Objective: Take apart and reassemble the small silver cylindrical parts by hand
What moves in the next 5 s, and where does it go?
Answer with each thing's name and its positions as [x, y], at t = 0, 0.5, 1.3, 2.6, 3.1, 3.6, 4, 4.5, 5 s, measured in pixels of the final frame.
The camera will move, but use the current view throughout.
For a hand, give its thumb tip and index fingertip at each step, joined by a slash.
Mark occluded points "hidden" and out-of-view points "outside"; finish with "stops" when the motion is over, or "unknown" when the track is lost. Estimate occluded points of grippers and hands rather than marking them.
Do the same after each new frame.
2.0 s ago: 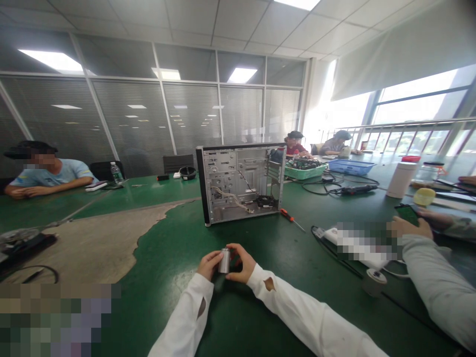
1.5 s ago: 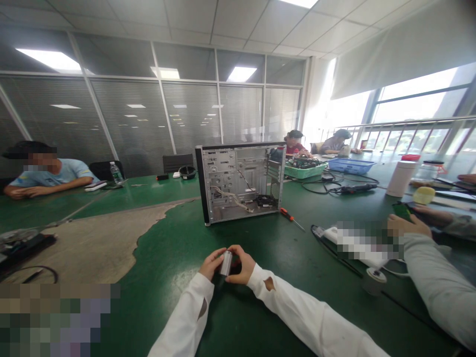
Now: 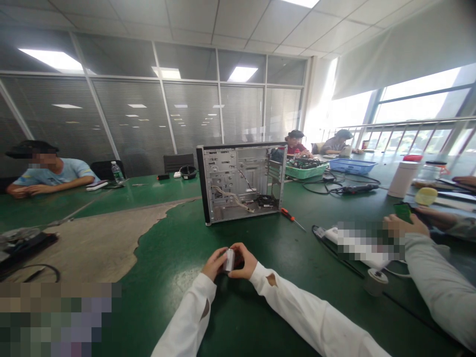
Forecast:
small silver cylinder: [229, 260] [228, 260] [229, 259] [228, 259] [234, 251] [233, 252] [227, 259] [227, 257] [223, 253]
right hand: [230, 277]/[232, 250] [230, 278]/[229, 249] [229, 276]/[231, 248] [231, 260]/[230, 253] [237, 245]/[232, 253] [236, 252]/[234, 247] [232, 274]/[230, 246] [233, 270]/[231, 241] [235, 268]/[230, 244]

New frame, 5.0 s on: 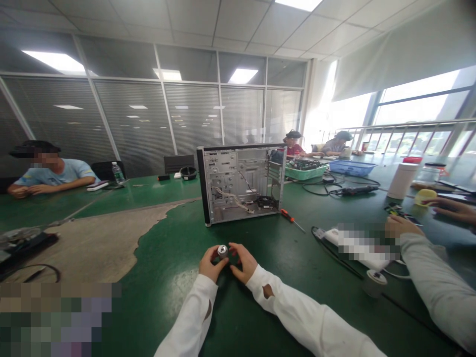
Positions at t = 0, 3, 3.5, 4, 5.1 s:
tiny black insert: [222, 250] [229, 254] [226, 253] hidden [241, 256]
left hand: [228, 260]/[222, 248] [231, 264]/[229, 253] [230, 266]/[229, 254] [228, 265]/[226, 253] [212, 266]/[219, 254]
right hand: [234, 269]/[229, 245] [267, 255]/[253, 246] [229, 253]/[225, 251] [232, 244]/[230, 244] [259, 256]/[248, 248]

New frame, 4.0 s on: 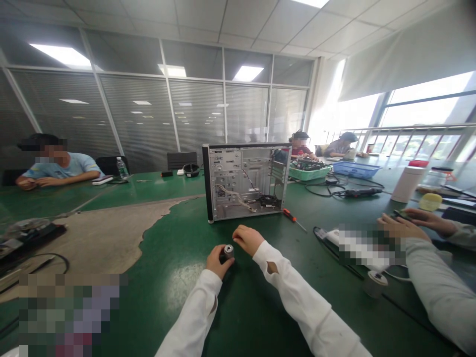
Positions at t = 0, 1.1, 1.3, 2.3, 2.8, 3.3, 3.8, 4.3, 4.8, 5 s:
small silver cylinder: [227, 253] [226, 254] [226, 254] [291, 262] [317, 262] [343, 262] stops
left hand: [232, 260]/[230, 249] [216, 261]/[223, 250] [214, 260]/[223, 251] [223, 264]/[233, 260] stops
right hand: [236, 240]/[234, 240] [261, 253]/[252, 245] [258, 252]/[249, 243] [293, 264]/[287, 253] [308, 257]/[302, 244] [252, 257]/[245, 259] [336, 247]/[333, 243] [344, 251]/[342, 250] stops

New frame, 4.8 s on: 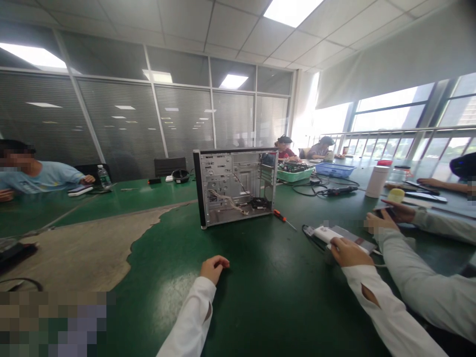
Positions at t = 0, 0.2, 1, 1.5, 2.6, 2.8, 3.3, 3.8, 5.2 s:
small silver cylinder: hidden hidden [356, 271] [358, 271] [224, 254] [226, 254] [227, 256] stops
left hand: [221, 267]/[229, 263] [221, 268]/[229, 264] [220, 268]/[229, 263] [221, 268]/[229, 264] [226, 264]/[224, 252] [227, 263]/[224, 252] [228, 263]/[226, 253] [221, 254]/[227, 250] [229, 257]/[223, 252]
right hand: [333, 246]/[332, 245] [332, 247]/[331, 247] [348, 265]/[348, 253] [354, 271]/[352, 257] [235, 266]/[232, 238] [235, 267]/[229, 241] [236, 272]/[227, 245] [230, 273]/[229, 243] [230, 272]/[229, 247]

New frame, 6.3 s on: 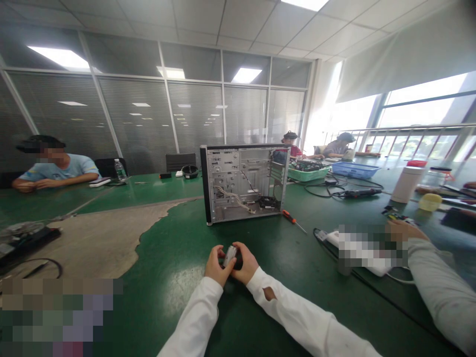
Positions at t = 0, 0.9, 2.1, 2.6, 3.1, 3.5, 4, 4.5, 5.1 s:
small silver cylinder: [230, 258] [230, 261] [230, 255] [226, 255] [229, 264] [229, 279] [232, 287] [230, 283] [224, 267]
tiny black insert: hidden hidden [230, 253] [227, 250] [230, 260] [229, 272] [231, 275] [229, 274] [224, 263]
left hand: [234, 260]/[224, 248] [234, 260]/[226, 250] [231, 262]/[226, 241] [227, 260]/[221, 243] [230, 270]/[225, 250] [230, 289]/[223, 267] [227, 313]/[220, 292] [224, 298]/[219, 280] [222, 282]/[227, 263]
right hand: [233, 269]/[233, 245] [229, 278]/[230, 249] [234, 271]/[231, 243] [233, 268]/[232, 244] [235, 273]/[232, 250] [243, 286]/[240, 262] [258, 319]/[251, 301] [239, 299]/[236, 270] [230, 279]/[224, 262]

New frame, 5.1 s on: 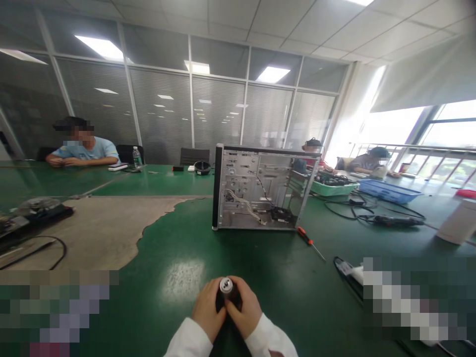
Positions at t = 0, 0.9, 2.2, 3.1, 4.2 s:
small silver cylinder: [226, 289] [226, 289] [226, 297] [224, 303] [221, 296]
tiny black insert: [226, 284] [227, 284] [227, 291] [226, 298] hidden
right hand: [231, 304]/[226, 281] [232, 301]/[228, 278] [234, 312]/[230, 285] [233, 313]/[225, 297] [243, 292]/[238, 289]

